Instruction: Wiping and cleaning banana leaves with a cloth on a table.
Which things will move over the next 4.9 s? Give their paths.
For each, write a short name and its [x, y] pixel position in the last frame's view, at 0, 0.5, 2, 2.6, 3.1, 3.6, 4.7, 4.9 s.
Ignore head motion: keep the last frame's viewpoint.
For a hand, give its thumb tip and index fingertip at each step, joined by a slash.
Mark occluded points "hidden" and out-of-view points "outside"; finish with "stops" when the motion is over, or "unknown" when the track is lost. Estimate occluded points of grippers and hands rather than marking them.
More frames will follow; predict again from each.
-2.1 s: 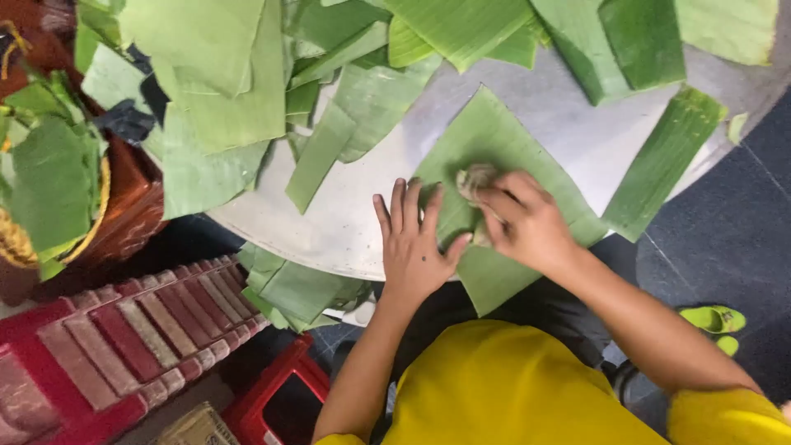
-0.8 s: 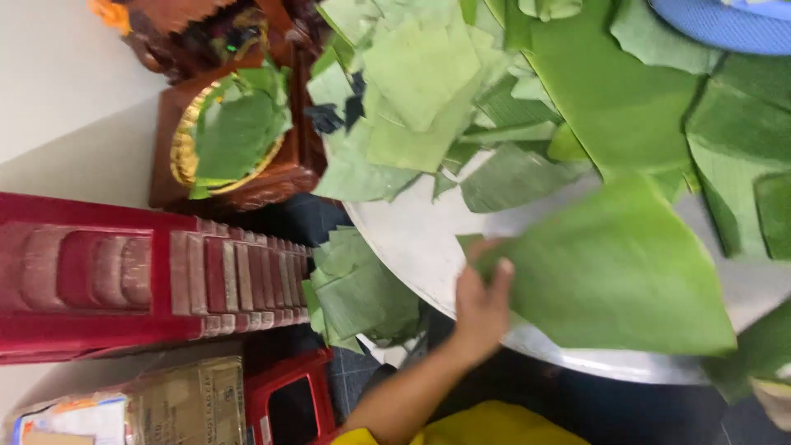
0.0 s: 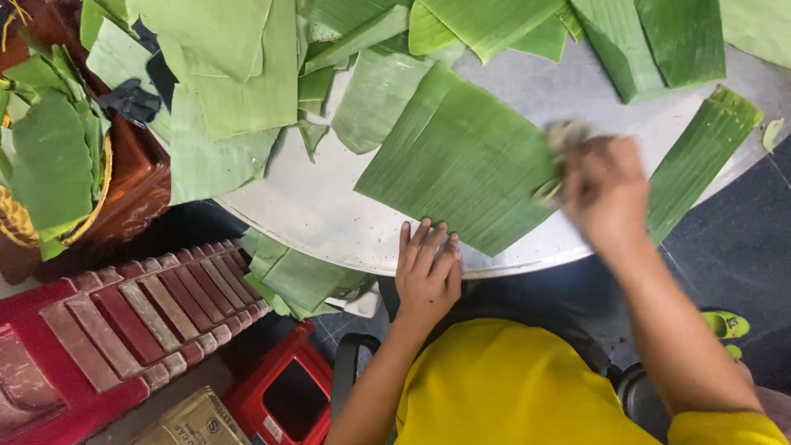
crumpled beige cloth: [562, 148] [522, 103] [588, 60] [610, 108] [610, 108] [610, 108] [622, 95] [573, 124]
squarish green banana leaf piece: [463, 163] [451, 165] [472, 164] [456, 197] [361, 252] [299, 288] hidden hidden
rounded fan-shaped banana leaf piece: hidden hidden outside outside outside outside [500, 182] [480, 194]
left hand: [455, 248]/[460, 236] [431, 242]/[435, 225] [499, 252]/[501, 238] [423, 245]/[427, 223] unknown
right hand: [576, 170]/[573, 162] [525, 107]/[533, 122] [572, 97]/[575, 84] outside [708, 11]/outside outside [640, 103]/[640, 82] [582, 125]/[585, 108]

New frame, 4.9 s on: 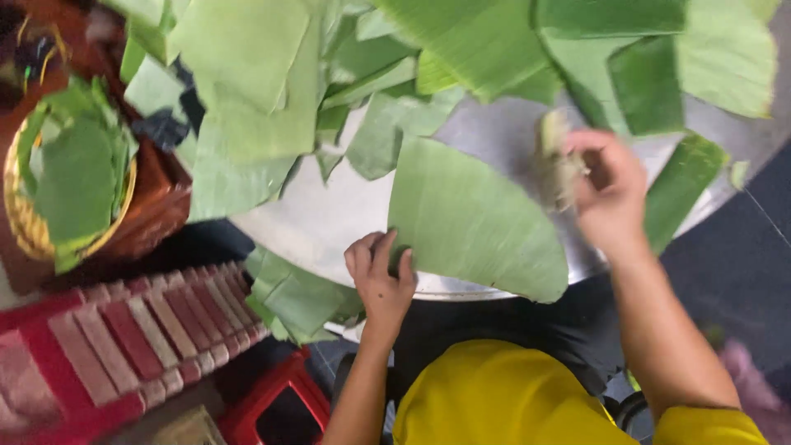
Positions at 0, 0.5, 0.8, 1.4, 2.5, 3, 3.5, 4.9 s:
crumpled beige cloth: [557, 161] [418, 148] [404, 193] [393, 224] [455, 175] [416, 198] [430, 215] [586, 189]
rounded fan-shaped banana leaf piece: [476, 220] [493, 162] [474, 185] [477, 190] [468, 202] [479, 179] [475, 176] [484, 190]
left hand: [406, 249]/[394, 232] [429, 266]/[381, 231] [429, 258]/[419, 240] [418, 255]/[420, 248] [421, 233]/[409, 212] [438, 244]/[404, 197] [425, 226]/[404, 193] [501, 265]/[500, 254]
right hand: [565, 162]/[567, 147] [426, 171]/[430, 164] [415, 207]/[417, 205] [408, 231]/[409, 237] [462, 173]/[446, 166] [428, 222]/[421, 221] [444, 238]/[433, 237] [588, 204]/[586, 198]

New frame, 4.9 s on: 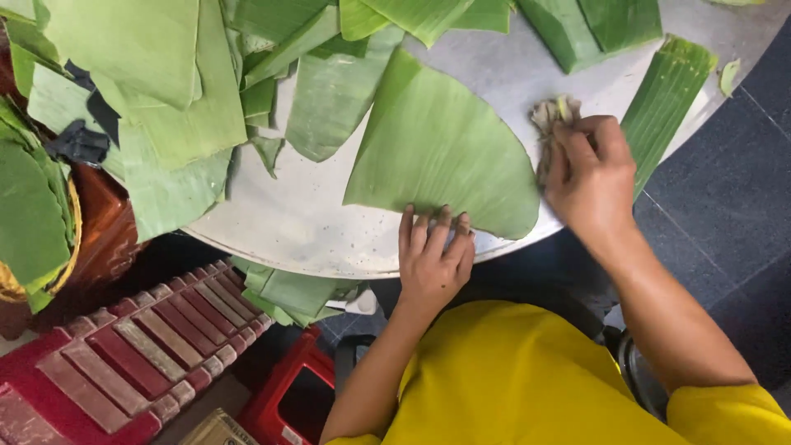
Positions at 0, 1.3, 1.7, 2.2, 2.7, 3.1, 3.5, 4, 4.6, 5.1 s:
crumpled beige cloth: [554, 126] [463, 41] [395, 36] [503, 31] [560, 31] [566, 31] [418, 220] [443, 183] [457, 177] [435, 174]
rounded fan-shaped banana leaf piece: [439, 151] [428, 144] [425, 172] [457, 171] [467, 166] [430, 150] [427, 141] [423, 142] stops
left hand: [471, 230]/[468, 219] [459, 217]/[370, 159] [449, 235]/[369, 174] [454, 241]/[459, 215] [411, 198]/[420, 207] [393, 210]/[367, 205] [451, 252]/[450, 245] [459, 231]/[393, 175] [460, 234]/[391, 172] [459, 239]/[387, 175]
right hand: [559, 142]/[555, 136] [465, 49]/[469, 55] [412, 53]/[400, 49] [525, 26]/[509, 3] [590, 14]/outside [603, 15]/outside [433, 238]/[431, 228] [467, 208]/[461, 198] [486, 207]/[476, 198] [444, 205]/[447, 205]

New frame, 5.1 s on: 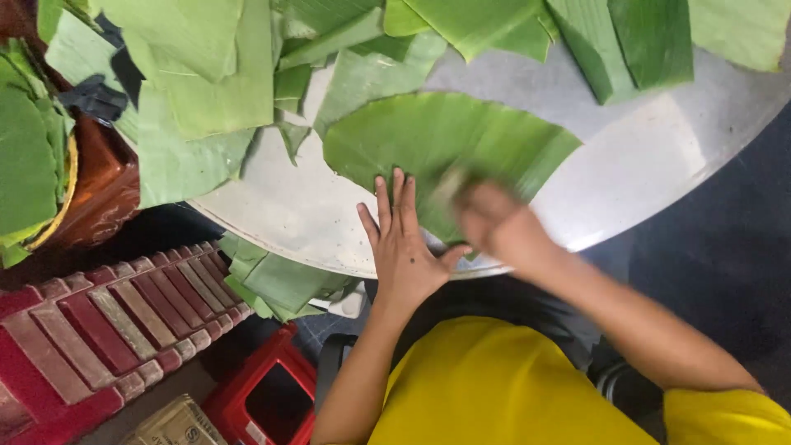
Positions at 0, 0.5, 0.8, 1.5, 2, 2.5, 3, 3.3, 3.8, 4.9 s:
crumpled beige cloth: [455, 187] [482, 104] [451, 116] [436, 128] [510, 48] [461, 204] [482, 190] [449, 235] [462, 87] [349, 100]
rounded fan-shaped banana leaf piece: [447, 155] [440, 160] [438, 159] [442, 165] [440, 162] [448, 156] [446, 156] [449, 155] [440, 161] [462, 166]
left hand: [472, 252]/[413, 179] [473, 250]/[399, 176] [472, 254]/[391, 174] [471, 251]/[386, 177] [471, 254]/[391, 176] [470, 256]/[397, 177] [474, 253]/[397, 177] [446, 237]/[399, 175] [432, 220]/[417, 205] [411, 217]/[407, 212]
right hand: [459, 218]/[462, 218] [476, 153]/[484, 149] [444, 166]/[456, 152] [449, 161]/[447, 152] [507, 82]/[510, 74] [480, 229]/[474, 223] [485, 226]/[483, 219] [469, 257]/[468, 255] [470, 113]/[473, 110] [370, 139]/[377, 146]

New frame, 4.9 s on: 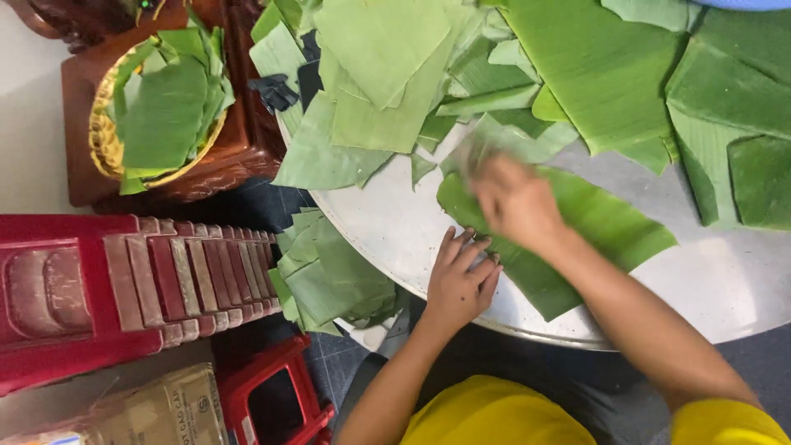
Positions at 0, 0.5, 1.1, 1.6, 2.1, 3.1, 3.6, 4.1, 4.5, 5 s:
crumpled beige cloth: [473, 153] [508, 188] [521, 310] [713, 248] [723, 248] [695, 236] [682, 230] [684, 256] stops
rounded fan-shaped banana leaf piece: [562, 235] [560, 232] [552, 229] [561, 233] [571, 248] [529, 243] [303, 297] [336, 292] hidden hidden
left hand: [500, 264]/[498, 260] [499, 263]/[500, 258] [479, 256]/[487, 230] [551, 313]/[558, 286] [492, 237]/[454, 203] [454, 251]/[465, 236] [258, 330]/[257, 322] [301, 286]/[291, 284] [464, 265]/[457, 243] [456, 264]/[456, 247]
right hand: [479, 189]/[483, 197] [535, 216]/[542, 225] [552, 330]/[538, 330] [737, 265]/[735, 250] [750, 266]/[748, 251] unknown

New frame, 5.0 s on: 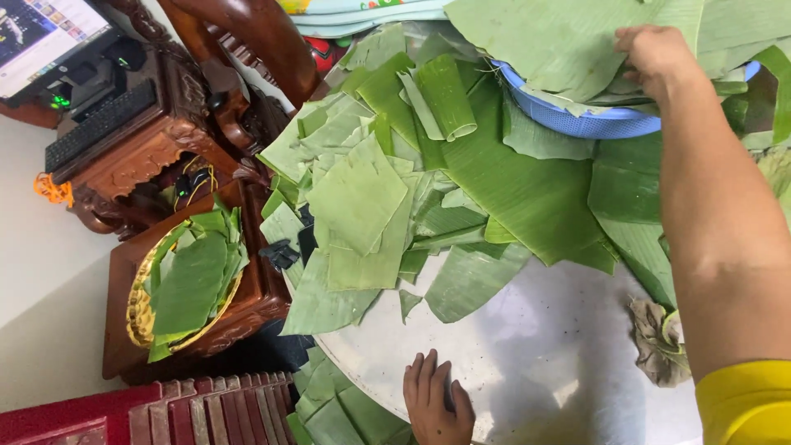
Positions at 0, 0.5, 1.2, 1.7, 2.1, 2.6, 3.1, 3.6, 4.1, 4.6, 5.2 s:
crumpled beige cloth: [659, 341] [659, 341] [647, 325] [639, 314] [692, 302] [601, 375] [592, 367] [625, 380] [661, 364] [612, 328] [602, 306]
pale ribbed banana leaf piece: [562, 43] [534, 33] [642, 400] [538, 348] [553, 355] [547, 346] [547, 346] [549, 346] [541, 344] [530, 344] [541, 345]
left hand: [453, 382]/[450, 364] [453, 380]/[453, 364] [500, 396]/[496, 365] [499, 427]/[490, 408] outside outside outside outside outside outside outside/[551, 439]
right hand: [619, 48]/[611, 33] [566, 23]/[544, 15] [569, 321]/[566, 332] [636, 352]/[627, 318] [707, 326]/[693, 305] [614, 405]/[611, 411] [590, 377]/[588, 386] [638, 412]/[639, 416] [675, 382]/[665, 379] [619, 340]/[619, 345] [609, 314]/[607, 317]

